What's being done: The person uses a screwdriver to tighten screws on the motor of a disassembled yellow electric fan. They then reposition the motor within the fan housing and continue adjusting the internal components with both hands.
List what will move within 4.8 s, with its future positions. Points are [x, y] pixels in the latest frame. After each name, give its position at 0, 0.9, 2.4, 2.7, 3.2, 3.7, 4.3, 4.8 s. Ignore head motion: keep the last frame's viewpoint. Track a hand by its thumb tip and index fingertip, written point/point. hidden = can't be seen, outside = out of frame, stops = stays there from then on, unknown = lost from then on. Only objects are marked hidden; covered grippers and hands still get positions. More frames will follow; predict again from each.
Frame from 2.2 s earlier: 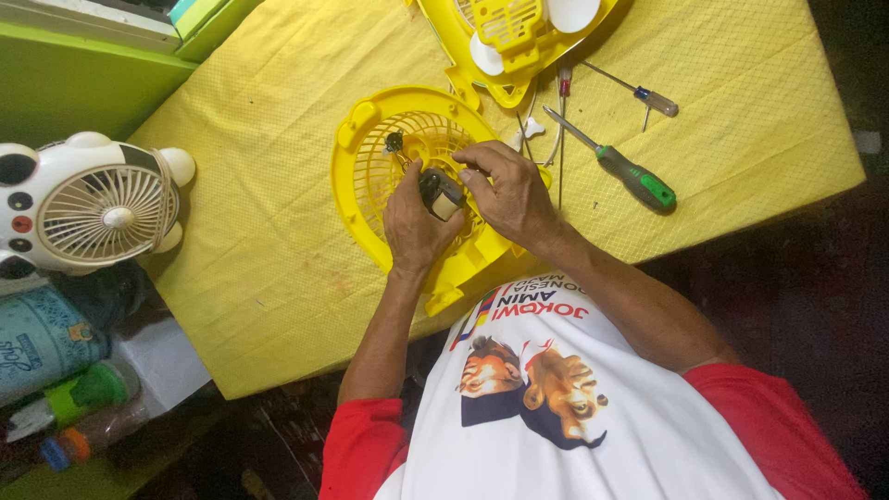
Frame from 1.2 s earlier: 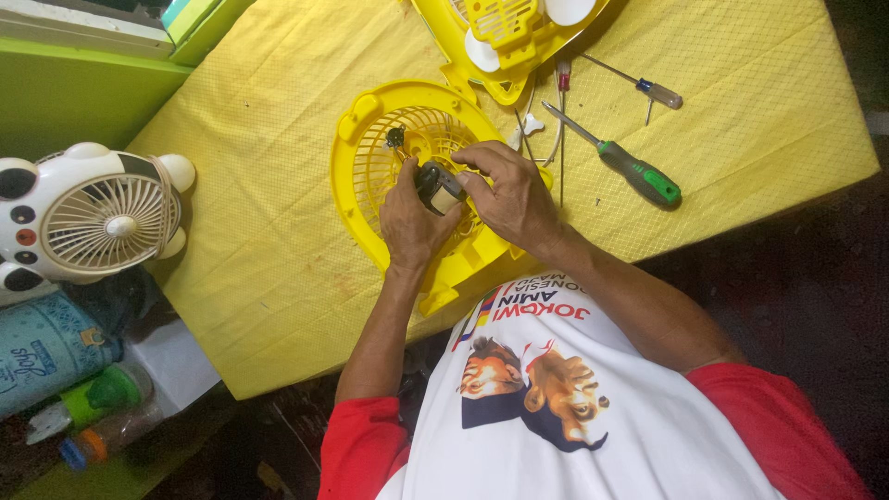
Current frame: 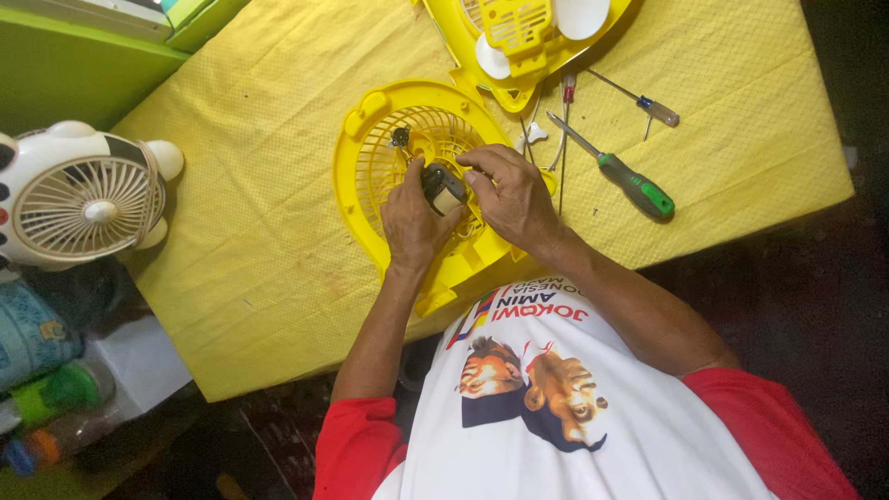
yellow fan housing with grille: [426, 183] [411, 194] [371, 218] [382, 210] [372, 214] [378, 209] [382, 206] [395, 200]
small fan motor: [443, 189] [418, 198] [437, 199] [439, 196] [435, 199] [429, 197] [432, 197] [422, 204]
left hand: [460, 207]/[420, 155] [368, 231]/[337, 206] [350, 250]/[310, 224] [357, 242]/[323, 213] [356, 248]/[320, 222] [357, 246]/[323, 221] [354, 244]/[325, 220] [363, 239]/[328, 210]
right hand: [471, 172]/[466, 158] [419, 223]/[417, 172] [424, 207]/[441, 163] [425, 204]/[443, 161] [425, 209]/[437, 168] [421, 208]/[430, 170] [425, 207]/[431, 166] [439, 221]/[414, 164]

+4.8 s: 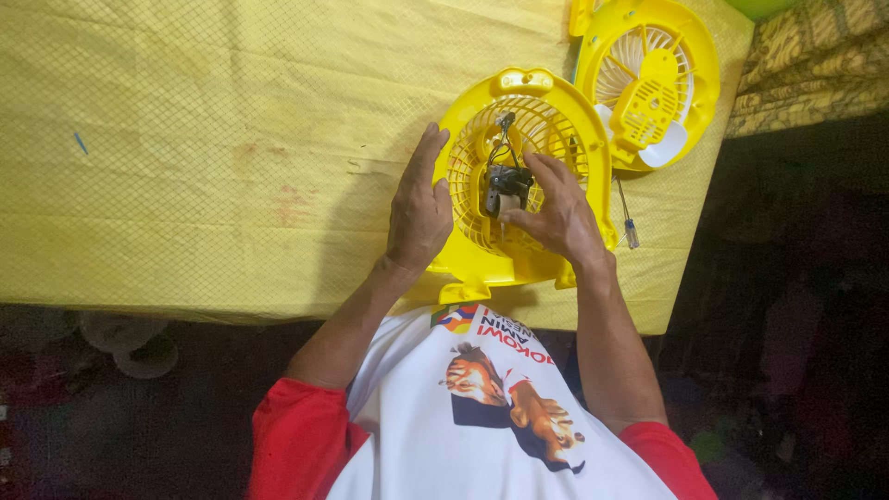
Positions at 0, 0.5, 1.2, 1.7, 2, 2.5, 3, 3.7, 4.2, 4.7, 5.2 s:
yellow fan housing with grille: [520, 178] [517, 178] [514, 182] [516, 181] [516, 181] [514, 177] [518, 168] [563, 182] [573, 186] stops
left hand: [440, 184]/[440, 132] [440, 177]/[441, 126] [439, 175]/[428, 122] [439, 176]/[431, 123] [451, 177]/[446, 123] [500, 220]/[543, 157] [492, 184]/[535, 134] [500, 206]/[545, 148] [501, 203]/[545, 143] [500, 203]/[546, 145] [494, 199]/[528, 141]
right hand: [510, 216]/[531, 155] [512, 225]/[506, 164] [512, 224]/[508, 166] [511, 222]/[509, 165] [518, 227]/[516, 167] [574, 200]/[583, 182] [565, 204]/[580, 182] [585, 213]/[603, 191] [589, 217]/[608, 195] stops

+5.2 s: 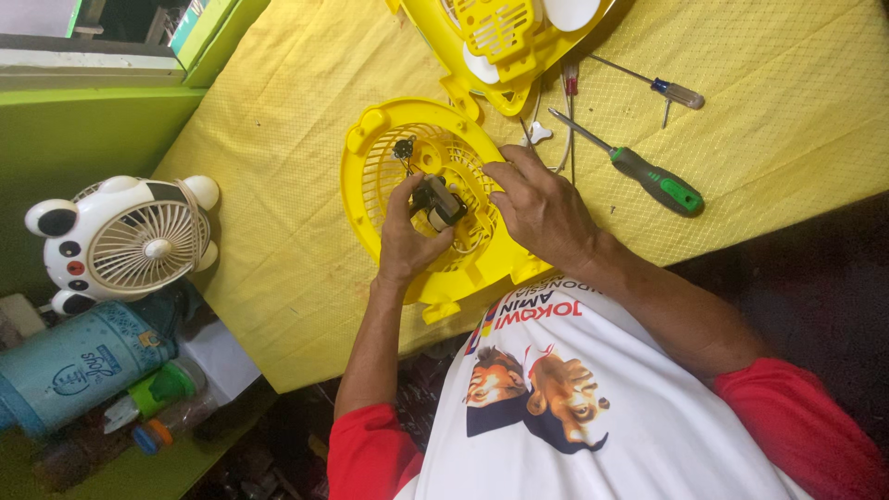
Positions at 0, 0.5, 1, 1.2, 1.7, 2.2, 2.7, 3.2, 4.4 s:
yellow fan housing with grille: [435, 201] [436, 202] [434, 203] [432, 202] [429, 204] [429, 202] [427, 203] [424, 201] [415, 207]
left hand: [449, 226]/[419, 174] [448, 228]/[421, 182] [452, 229]/[422, 187] [451, 226]/[428, 181] [458, 223]/[437, 174] [463, 229]/[443, 178] [463, 229]/[442, 177] [459, 233]/[436, 166] [419, 221]/[384, 190]
right hand: [497, 194]/[490, 167] [499, 195]/[492, 168] [498, 194]/[491, 167] [497, 197]/[488, 169] [494, 198]/[485, 170] [495, 198]/[486, 169] [494, 199]/[486, 171] [490, 193]/[484, 164] [453, 219]/[413, 197]

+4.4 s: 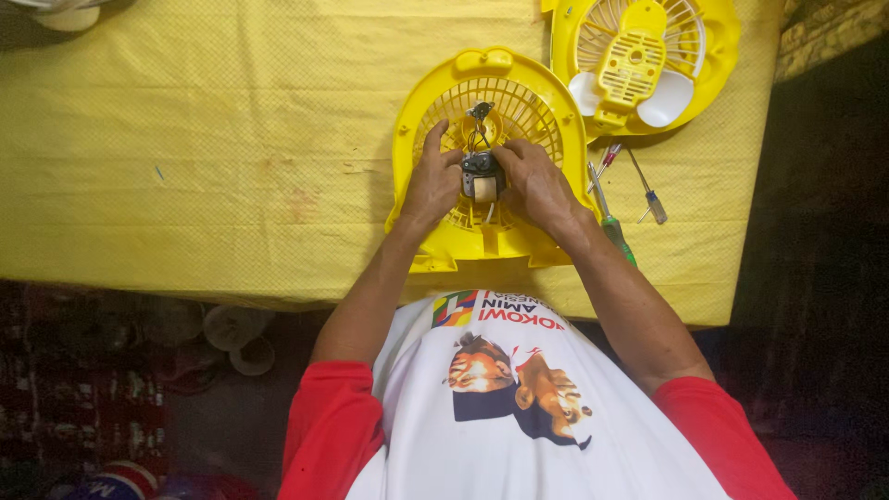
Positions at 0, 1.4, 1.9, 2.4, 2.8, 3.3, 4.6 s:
yellow fan housing with grille: [486, 160] [486, 170] [497, 163] [505, 141] [514, 69] [527, 85] [490, 83]
small fan motor: [482, 176] [529, 139] stops
white power cord: hidden hidden hidden hidden [566, 190] [536, 155] [525, 177]
left hand: [466, 173]/[449, 123] [442, 176]/[448, 149] [436, 160]/[387, 96] [437, 168]/[422, 124] [439, 117]/[419, 78] [438, 122]/[426, 69] [413, 127]/[395, 86]
right hand: [510, 193]/[495, 150] [513, 209]/[512, 197] [530, 222]/[529, 213] [567, 219]/[571, 211] [585, 208]/[592, 202] [577, 177]/[572, 171] [532, 189]/[531, 180]

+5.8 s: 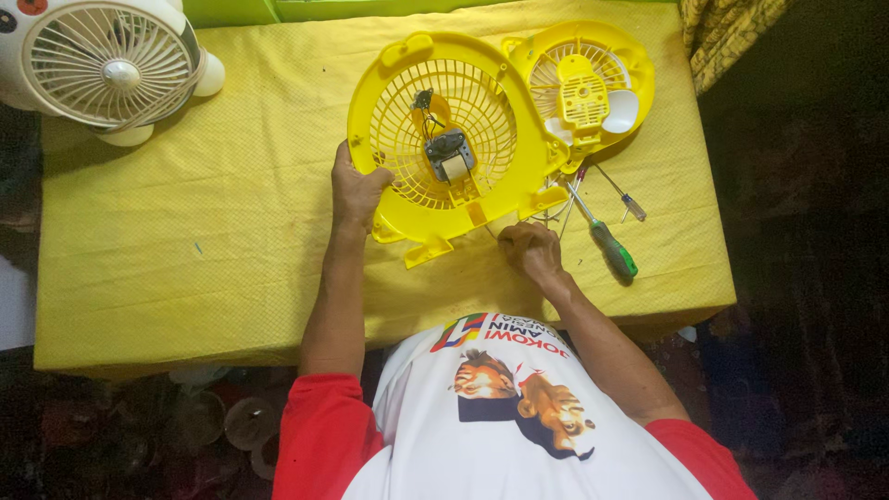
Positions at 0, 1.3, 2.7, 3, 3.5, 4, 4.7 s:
yellow fan housing with grille: [447, 139] [463, 177] [468, 188] stops
small fan motor: [450, 157] [457, 190] [467, 202] stops
small black wired switch: [422, 99] [422, 99] [426, 119] [430, 115] [435, 116] [436, 123] [435, 127]
left hand: [390, 173]/[373, 139] [406, 183]/[371, 144] [438, 166]/[435, 135] [440, 144]/[441, 130] [439, 147]/[445, 140] [441, 156]/[452, 144] [435, 168]/[441, 151]
right hand: [504, 238]/[503, 239] [476, 177]/[475, 163] [479, 155]/[478, 143] [480, 155]/[477, 142] [476, 152]/[469, 138] [474, 156]/[468, 146] [475, 160]/[466, 144]

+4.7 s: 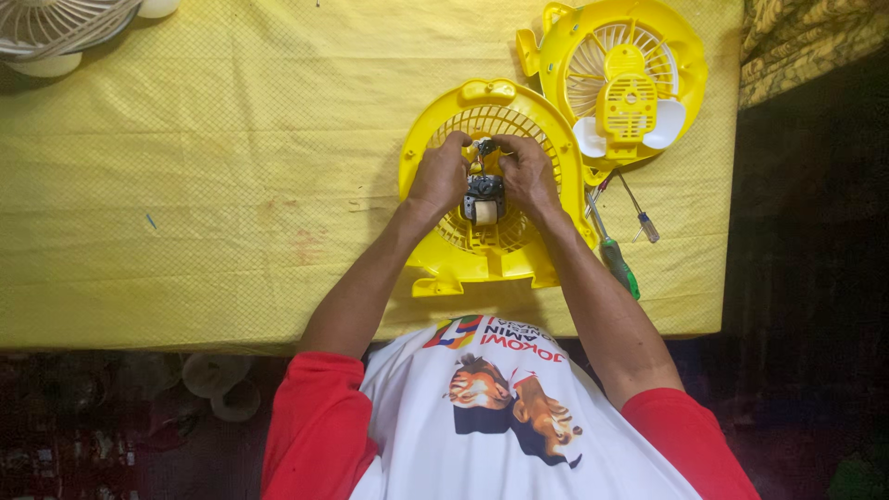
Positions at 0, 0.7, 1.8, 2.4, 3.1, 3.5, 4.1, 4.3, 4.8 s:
left hand: [457, 162]/[466, 142] [457, 175]/[463, 143] [466, 157]/[468, 131] [465, 142]/[469, 133] [464, 147]/[468, 141] [468, 153]/[470, 145] [455, 159]/[462, 130] [461, 171]/[459, 132] [463, 177]/[457, 135]
right hand: [504, 160]/[496, 139] [492, 173]/[492, 168] [495, 165]/[496, 161] [492, 171]/[490, 162] [496, 154]/[491, 141] stops

